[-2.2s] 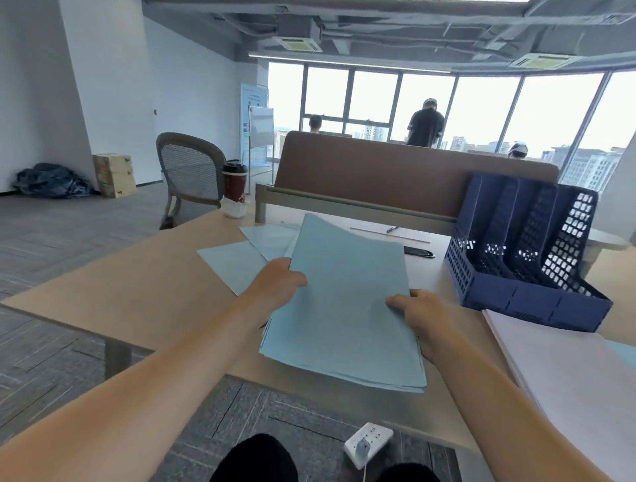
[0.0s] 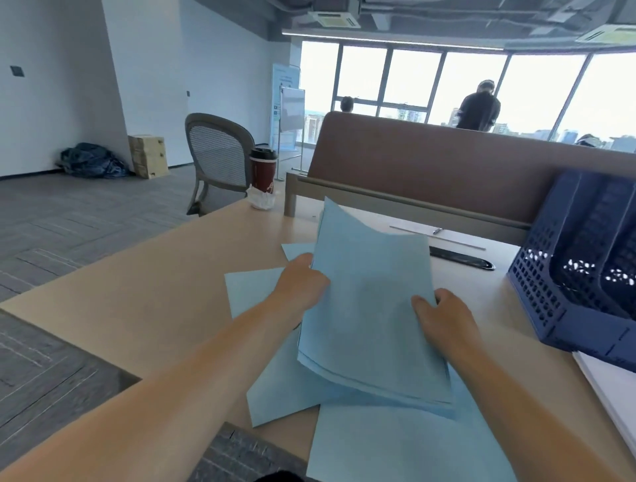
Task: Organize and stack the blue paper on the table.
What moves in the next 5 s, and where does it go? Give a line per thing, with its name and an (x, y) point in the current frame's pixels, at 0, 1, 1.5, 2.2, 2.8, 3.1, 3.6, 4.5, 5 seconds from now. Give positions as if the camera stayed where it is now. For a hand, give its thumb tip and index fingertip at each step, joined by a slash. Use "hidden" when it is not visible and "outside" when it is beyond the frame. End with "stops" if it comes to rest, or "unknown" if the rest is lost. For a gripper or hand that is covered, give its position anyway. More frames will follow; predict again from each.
stack of blue paper: (372, 308) (346, 300) (344, 298) (295, 342) (312, 339) (320, 343) (364, 378) (405, 386) (428, 319)
right hand: (416, 297)/(423, 312) (386, 291)/(391, 296) (389, 290)/(394, 293) (358, 331)/(363, 330) (368, 330)/(378, 336) (382, 323)/(399, 345) (399, 324)/(424, 319) (451, 347)/(464, 344) (475, 325)/(469, 334)

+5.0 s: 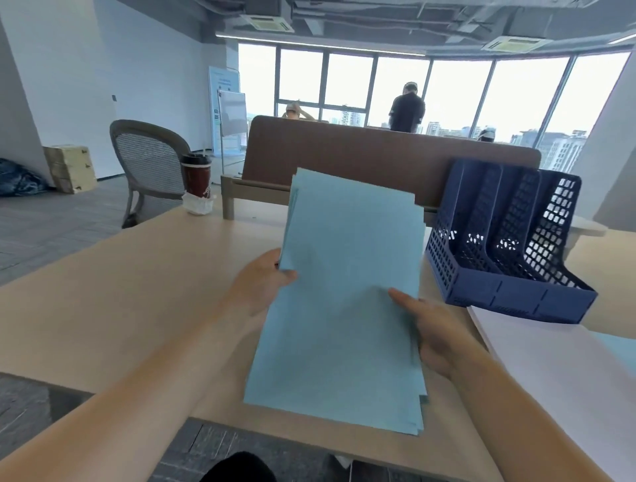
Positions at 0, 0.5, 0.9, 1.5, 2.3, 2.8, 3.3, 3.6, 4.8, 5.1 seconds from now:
stack of blue paper: (346, 293) (382, 196) (376, 219) (370, 247) (378, 246) (381, 252) (567, 289) outside outside outside
left hand: (302, 277)/(309, 263) (323, 212)/(324, 192) (334, 218)/(328, 216) (332, 271)/(334, 264) (337, 291)/(341, 279) (343, 281)/(343, 273) (499, 311)/(494, 301) (594, 309)/(583, 286) outside outside
right hand: (382, 293)/(383, 302) (420, 246)/(414, 240) (407, 254)/(404, 250) (392, 271)/(390, 267) (390, 286)/(390, 281) (405, 283)/(402, 279) (597, 296)/(591, 296) outside outside outside

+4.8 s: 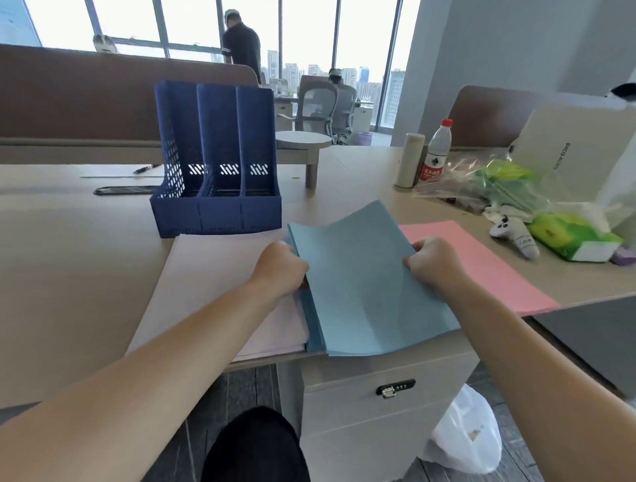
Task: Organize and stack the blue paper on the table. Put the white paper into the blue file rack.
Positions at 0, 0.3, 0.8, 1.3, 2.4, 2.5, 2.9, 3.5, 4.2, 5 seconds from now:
stack of white paper: (224, 283) (224, 283) (224, 283) (224, 283) (218, 291) (222, 292) (234, 292) (211, 260) (172, 190) (160, 187)
left hand: (304, 272)/(304, 271) (306, 264)/(307, 264) (271, 246)/(277, 243) (163, 261)/(152, 262) (156, 258)/(160, 253) (154, 261)/(164, 256) (177, 276)/(183, 270) (149, 246)/(160, 228) (99, 195)/(110, 185) (116, 191)/(122, 189)
right hand: (411, 266)/(401, 263) (415, 265)/(405, 265) (364, 246)/(370, 235) (259, 257)/(262, 254) (234, 275)/(245, 267) (235, 277)/(247, 272) (234, 275)/(247, 269) (253, 244)/(282, 227) (217, 197)/(215, 194) (191, 191)/(192, 187)

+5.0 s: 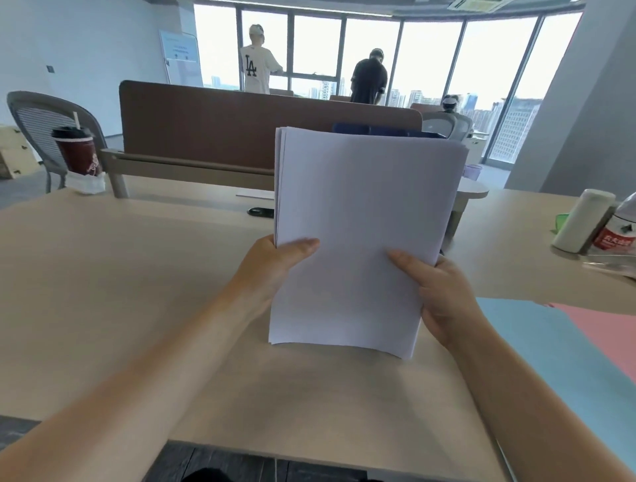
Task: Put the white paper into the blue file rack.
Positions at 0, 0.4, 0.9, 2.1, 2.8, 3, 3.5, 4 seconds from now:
stack of white paper: (356, 241) (355, 229) (350, 239) (351, 243) (355, 246) (357, 242) (357, 238) (340, 240)
left hand: (319, 242)/(320, 238) (318, 230)/(318, 229) (320, 247)/(319, 245) (306, 157)/(303, 97) (318, 205)/(323, 205) (319, 233)/(327, 227) (318, 233)/(320, 224) (305, 225)/(307, 217)
right hand: (390, 252)/(388, 248) (389, 241)/(389, 239) (380, 259)/(376, 254) (411, 174)/(449, 107) (408, 212)/(405, 216) (387, 246)/(383, 243) (379, 267)/(377, 262) (364, 253)/(364, 253)

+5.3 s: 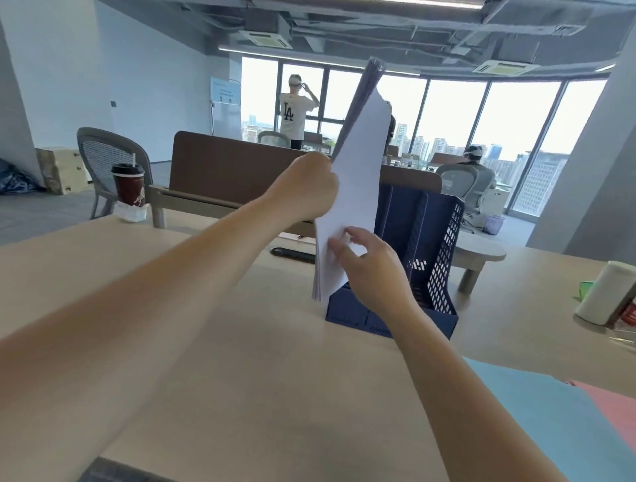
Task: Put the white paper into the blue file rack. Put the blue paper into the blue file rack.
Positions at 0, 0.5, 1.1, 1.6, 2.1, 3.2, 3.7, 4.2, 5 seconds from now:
stack of white paper: (353, 189) (360, 183) (366, 196) (367, 201) (368, 223) (352, 232) (348, 239) (349, 239) (357, 252)
left hand: (323, 166)/(323, 178) (337, 199)/(339, 204) (358, 202)/(356, 211) (360, 208)/(357, 214) (360, 228)/(358, 235) (350, 234)/(347, 237) (351, 239)/(343, 252) (356, 236)/(344, 243) (500, 347)/(500, 359)
right hand: (333, 233)/(344, 222) (350, 254)/(346, 247) (358, 262)/(364, 231) (358, 260)/(362, 239) (361, 272)/(360, 251) (346, 274)/(346, 276) (336, 269)/(339, 271) (341, 269)/(345, 271) (537, 353)/(532, 335)

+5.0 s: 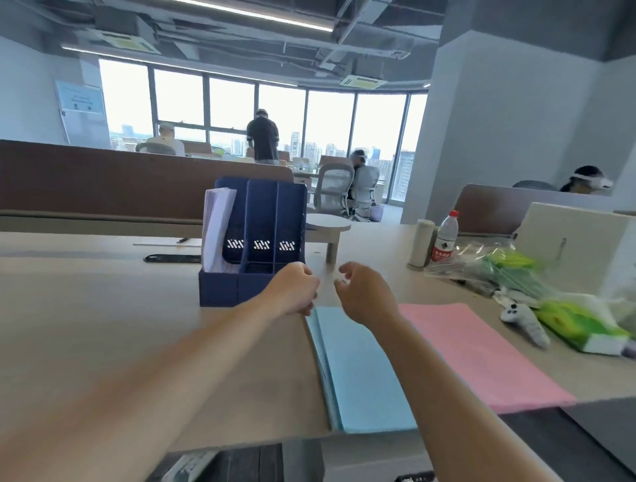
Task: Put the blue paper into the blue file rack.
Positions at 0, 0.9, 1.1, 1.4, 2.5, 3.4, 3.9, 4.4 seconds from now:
stack of blue paper: (366, 366) (386, 368) (385, 368) (387, 365) (364, 354) (284, 279) (278, 277) (272, 278)
left hand: (314, 279)/(317, 288) (325, 328)/(329, 325) (322, 328)/(325, 327) (332, 320)/(333, 320) (326, 326)/(332, 312) (257, 255)/(255, 254) (255, 234)/(248, 232) (242, 212)/(243, 179)
right hand: (339, 278)/(341, 269) (364, 349)/(376, 345) (360, 348)/(375, 344) (361, 344)/(376, 341) (361, 329)/(379, 333) (324, 274)/(325, 274) (316, 247)/(320, 251) (318, 221)/(331, 188)

